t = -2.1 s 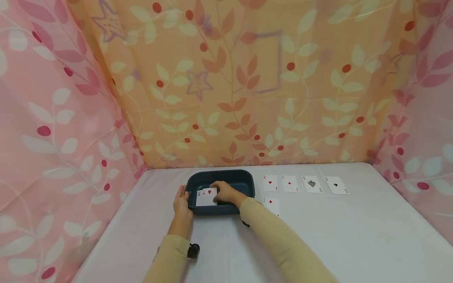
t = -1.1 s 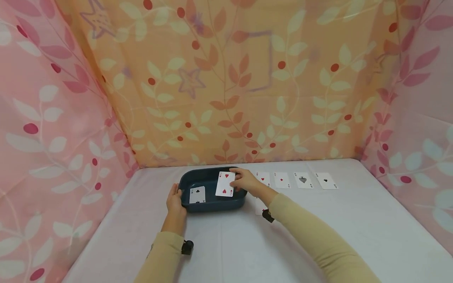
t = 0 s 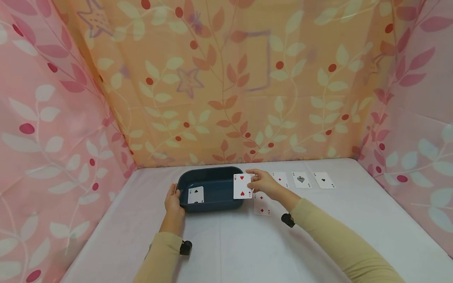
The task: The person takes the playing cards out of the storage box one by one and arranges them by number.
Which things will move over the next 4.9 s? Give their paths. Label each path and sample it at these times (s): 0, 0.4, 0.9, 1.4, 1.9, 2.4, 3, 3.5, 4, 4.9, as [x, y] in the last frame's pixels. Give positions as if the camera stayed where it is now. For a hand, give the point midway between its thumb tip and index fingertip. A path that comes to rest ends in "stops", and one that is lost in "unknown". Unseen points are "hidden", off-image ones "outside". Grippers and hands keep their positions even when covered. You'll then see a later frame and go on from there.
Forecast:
two of hearts playing card: [242, 186] [249, 186] [259, 189] [267, 191] [274, 193] [281, 198] [286, 203] stops
right hand: [246, 179] [252, 179] [263, 181] [270, 183] [278, 187] [285, 191] [291, 197] [293, 199] [292, 199] [291, 195]

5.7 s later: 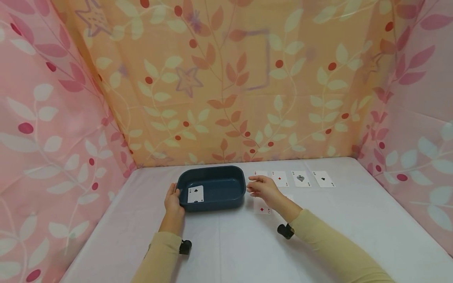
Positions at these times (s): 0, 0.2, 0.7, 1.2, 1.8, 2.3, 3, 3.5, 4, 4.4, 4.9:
two of clubs playing card: [196, 195] [196, 195] [196, 195] [196, 195] [196, 195] [195, 195] [198, 195] [195, 195] [201, 188] [211, 183] [221, 181]
right hand: [249, 181] [240, 180] [222, 182] [209, 184] [199, 191] [200, 196] [201, 195] [198, 193] [203, 184] [215, 178] [225, 178]

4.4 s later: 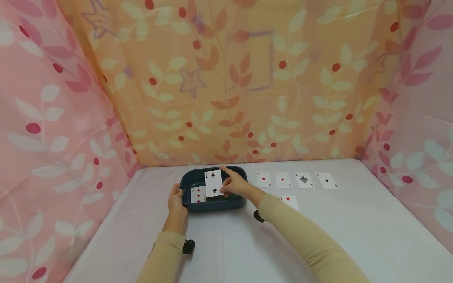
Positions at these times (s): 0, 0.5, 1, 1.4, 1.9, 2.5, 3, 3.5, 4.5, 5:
two of clubs playing card: [214, 183] [224, 182] [233, 183] [243, 183] [256, 184] [265, 185] [275, 187] [284, 190] [300, 196] [308, 200]
right hand: [218, 179] [228, 178] [238, 179] [248, 184] [262, 185] [271, 187] [281, 189] [290, 192] [307, 200] [316, 204]

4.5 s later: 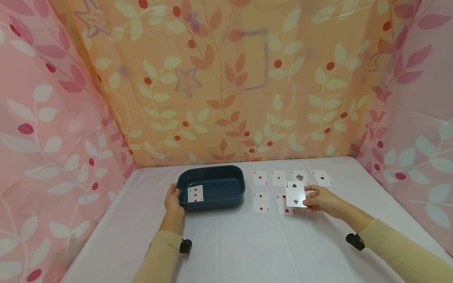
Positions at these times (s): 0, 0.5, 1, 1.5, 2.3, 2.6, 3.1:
two of clubs playing card: [295, 194] [304, 198] [309, 202] stops
right hand: [303, 197] [312, 201] [317, 205] [320, 204] [293, 187] [267, 183] [240, 181]

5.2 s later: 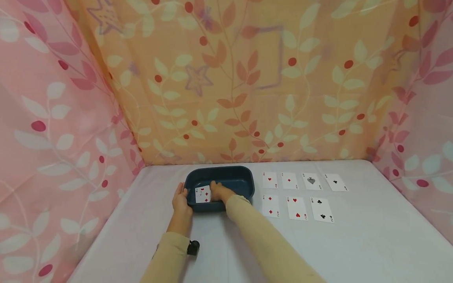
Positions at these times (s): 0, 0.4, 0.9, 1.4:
right hand: [209, 195] [205, 195] [209, 185] unknown

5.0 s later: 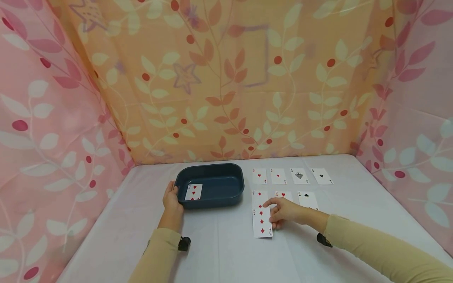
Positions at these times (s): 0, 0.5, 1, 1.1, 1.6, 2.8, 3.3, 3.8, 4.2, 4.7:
right hand: [265, 216] [265, 221] [257, 203] [252, 198] [223, 181] [195, 196] [198, 191] [193, 193] [195, 187] unknown

